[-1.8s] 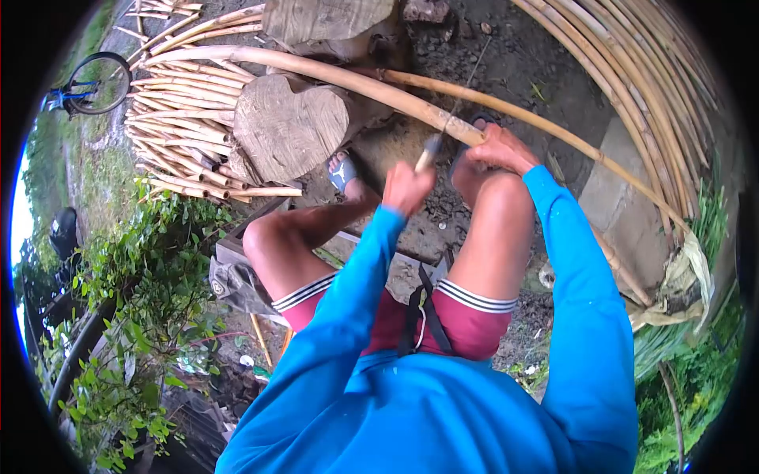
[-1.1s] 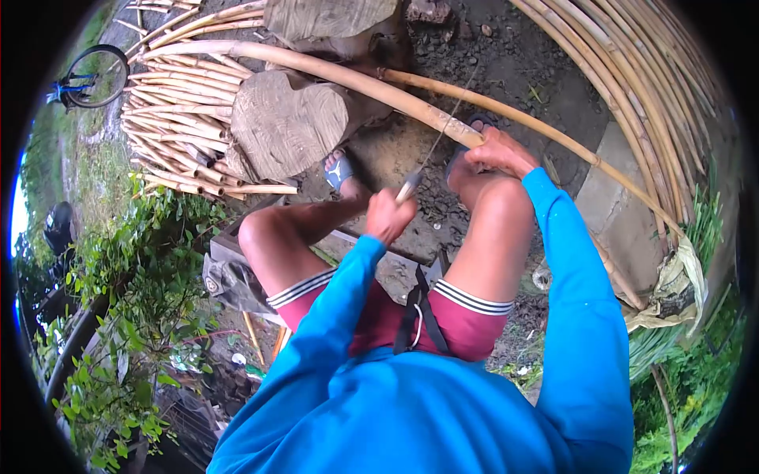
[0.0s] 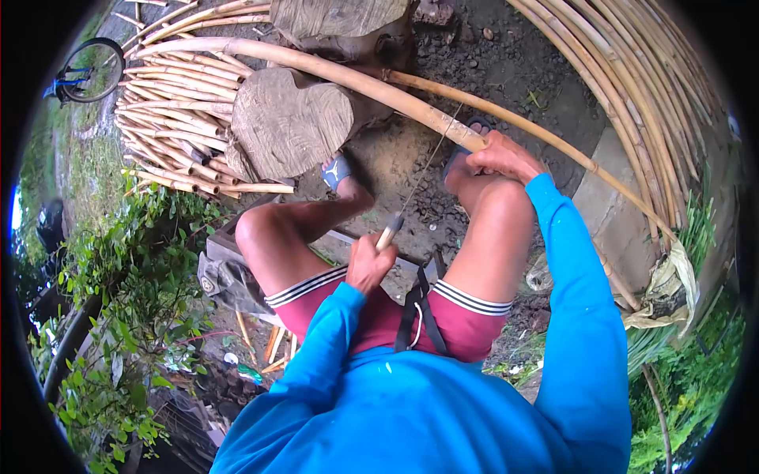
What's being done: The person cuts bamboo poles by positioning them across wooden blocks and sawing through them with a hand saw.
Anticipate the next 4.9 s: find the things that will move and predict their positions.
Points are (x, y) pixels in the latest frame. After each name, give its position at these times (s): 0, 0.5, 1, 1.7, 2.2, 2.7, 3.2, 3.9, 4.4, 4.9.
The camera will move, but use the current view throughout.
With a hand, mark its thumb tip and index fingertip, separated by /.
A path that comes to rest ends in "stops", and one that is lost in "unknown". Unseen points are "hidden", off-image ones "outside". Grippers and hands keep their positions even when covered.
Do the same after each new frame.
hand saw: (406, 206) (439, 141) (415, 190) (412, 195) (401, 204) (435, 151) (411, 200) (412, 195) (420, 182) (333, 198)
left hand: (395, 243)/(387, 246) (418, 181)/(408, 184) (399, 232)/(396, 229) (401, 232)/(389, 227) (391, 243)/(383, 244) (412, 191)/(400, 193) (399, 230)/(395, 226) (400, 232)/(396, 231) (402, 216)/(392, 219) (347, 238)/(343, 245)

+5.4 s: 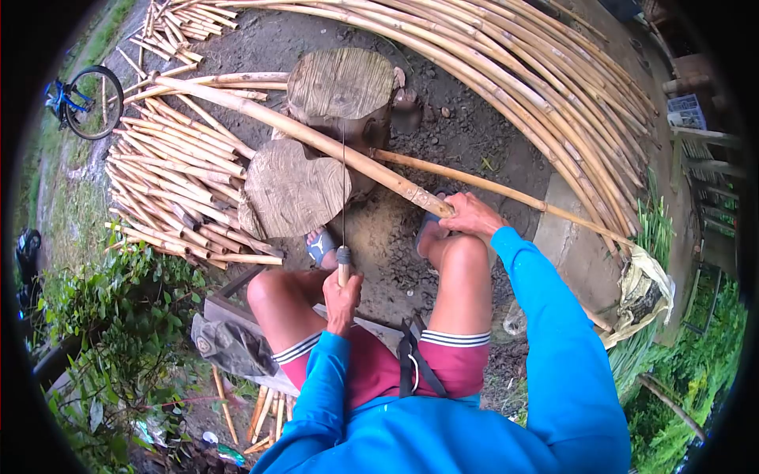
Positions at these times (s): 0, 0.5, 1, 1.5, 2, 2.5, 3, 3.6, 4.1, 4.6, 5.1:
hand saw: (344, 235) (350, 240) (354, 230) (355, 246) (352, 237) (362, 227) (378, 228) (387, 232) (393, 230) (385, 242) (382, 251)
thick bamboo pole: (408, 190) (402, 188) (411, 189) (398, 184) (395, 182) (400, 173) (397, 177) (406, 185) (411, 190) stops
left hand: (357, 274)/(356, 280) (362, 276)/(357, 282) (366, 266)/(361, 274) (366, 286)/(359, 291) (362, 275)/(358, 278) (368, 269)/(361, 268) (376, 265)/(366, 265) (381, 263)/(374, 273) (386, 261)/(378, 267) (379, 275)/(370, 280) (376, 282)/(367, 288)
right hand: (443, 225)/(449, 213) (443, 213)/(441, 230) (427, 215)/(441, 216) (435, 218)/(422, 214) (420, 212)/(433, 221) (435, 204)/(454, 199) (436, 215)/(449, 209) (440, 224)/(456, 219) (444, 224)/(460, 217) stops

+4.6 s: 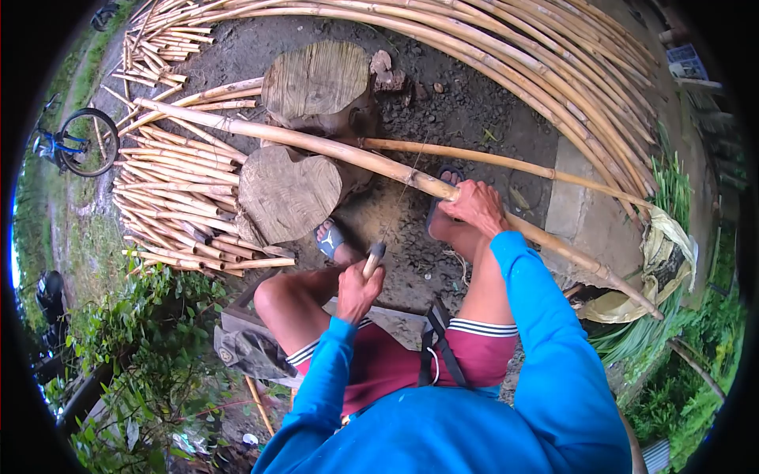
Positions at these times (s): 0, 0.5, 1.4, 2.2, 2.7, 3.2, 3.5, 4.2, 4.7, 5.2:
hand saw: (384, 233) (383, 243) (401, 193) (382, 253) (398, 198) (390, 226) (394, 210) (403, 188) (409, 181) (393, 219)
left hand: (381, 268)/(373, 274) (380, 275)/(373, 282) (396, 231)/(383, 240) (381, 281)/(375, 283) (388, 237)/(381, 236) (385, 263)/(378, 266) (380, 256)/(373, 259) (394, 227)/(383, 224) (411, 220)/(401, 220) (394, 248)/(384, 256)

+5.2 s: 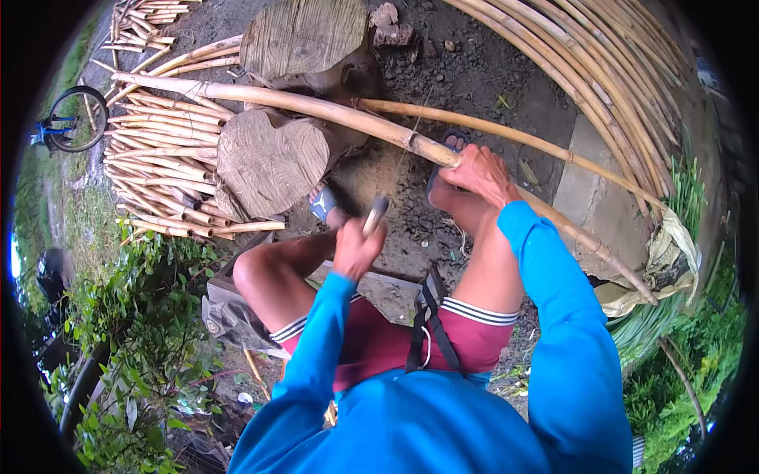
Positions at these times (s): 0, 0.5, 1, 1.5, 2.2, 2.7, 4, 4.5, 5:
hand saw: (387, 192) (395, 163) (366, 230) (392, 158) (379, 186) (376, 193) (203, 289) (197, 274) (190, 262)
thick bamboo pole: (407, 139) (404, 139) (403, 137) (400, 133) (399, 132) (397, 139) (530, 168) (469, 148) (344, 259)
tapered bamboo length: hidden hidden hidden hidden hidden hidden (284, 98) (197, 64) (197, 64)
left hand: (386, 225)/(375, 232) (388, 210)/(380, 207) (360, 260)/(353, 257) (372, 196)/(360, 201) (370, 229)/(360, 231) (371, 236)/(365, 231) (222, 279)/(225, 285) (219, 265)/(220, 268) (223, 257)/(223, 265)
right hand: (451, 175)/(466, 157) (449, 166)/(465, 161) (450, 165)/(463, 158) (447, 166)/(460, 157) (448, 169)/(458, 161) (452, 165)/(460, 154) (520, 183)/(533, 163) (470, 197)/(503, 189) (277, 287)/(298, 279)

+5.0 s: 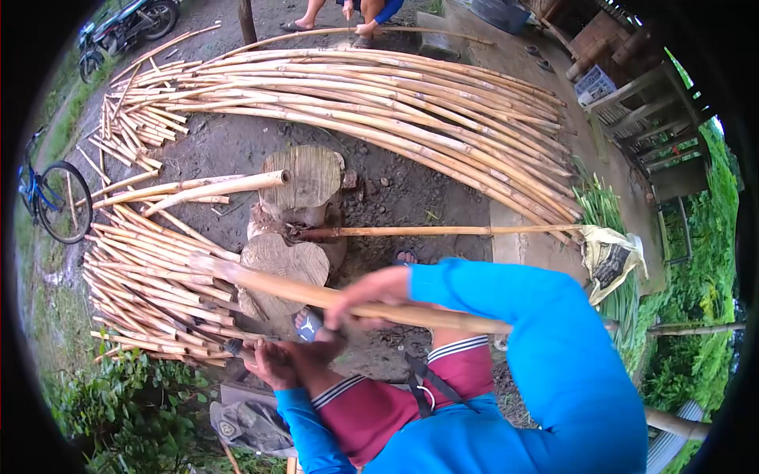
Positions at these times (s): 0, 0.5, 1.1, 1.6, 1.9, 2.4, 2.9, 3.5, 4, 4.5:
hand saw: (225, 344) (222, 360) (239, 346) (214, 373) (211, 382) (211, 369) (213, 364) (211, 366) (209, 367) (215, 359)
thick bamboo pole: (368, 309) (344, 292) (335, 301) (206, 264) (175, 287) (137, 329) (137, 329) (137, 329) (137, 329) hidden
tapered bamboo length: (211, 190) (211, 190) (211, 190) (211, 190) (211, 190) (193, 193) (230, 198) (213, 199) (179, 188) (179, 188)
left hand: (258, 339)/(256, 348) (249, 354)/(243, 355) (266, 344)/(261, 344) (243, 364)/(248, 368) (239, 369)/(244, 373) (233, 360)/(240, 366) (232, 359)/(237, 363) (231, 363)/(237, 368) (229, 364)/(234, 368) (238, 353)/(241, 356)
right hand: (331, 325)/(340, 326) (313, 215)/(307, 233) (494, 336)/(502, 327) (371, 315)/(378, 308) (184, 321)/(191, 298) (231, 199)/(231, 180) (208, 245)/(214, 241) (161, 288)/(167, 286) (180, 297)/(182, 287) (319, 256)/(322, 256)

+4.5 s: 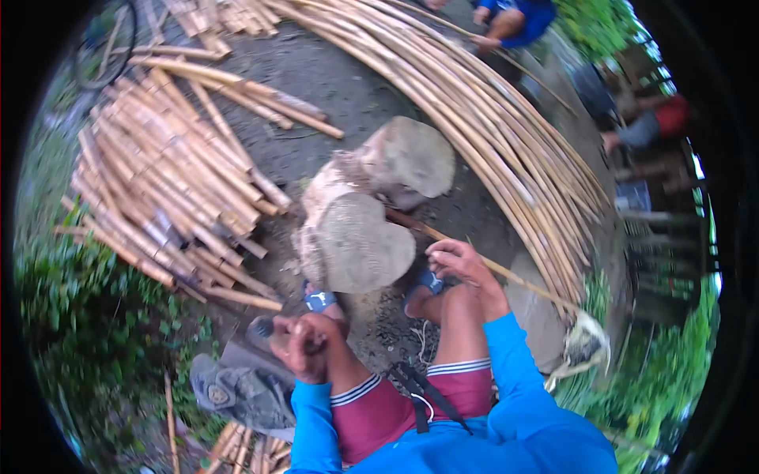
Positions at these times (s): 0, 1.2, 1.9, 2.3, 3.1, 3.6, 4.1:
hand saw: (255, 322) hidden (264, 276) (262, 282) (268, 292) (277, 283) (279, 278)
thin bamboo stick with dark end: (498, 269) (498, 269) (498, 269) (498, 269) (466, 298) (463, 285) (433, 266)
long bamboo pole: hidden (504, 187) (479, 161) (490, 153) (526, 206) (477, 255) (410, 250)
left hand: (297, 326)/(294, 328) (313, 294)/(310, 296) (309, 294)/(296, 297) (306, 296)/(295, 300) (306, 307)/(296, 310) (314, 302)/(310, 313) (318, 301)/(312, 307)
right hand: (436, 254)/(428, 253) (511, 202)/(520, 197) (507, 206)/(513, 197) (521, 201)/(524, 194) (559, 290)/(557, 288) (557, 342)/(551, 338) (539, 331)/(531, 324)

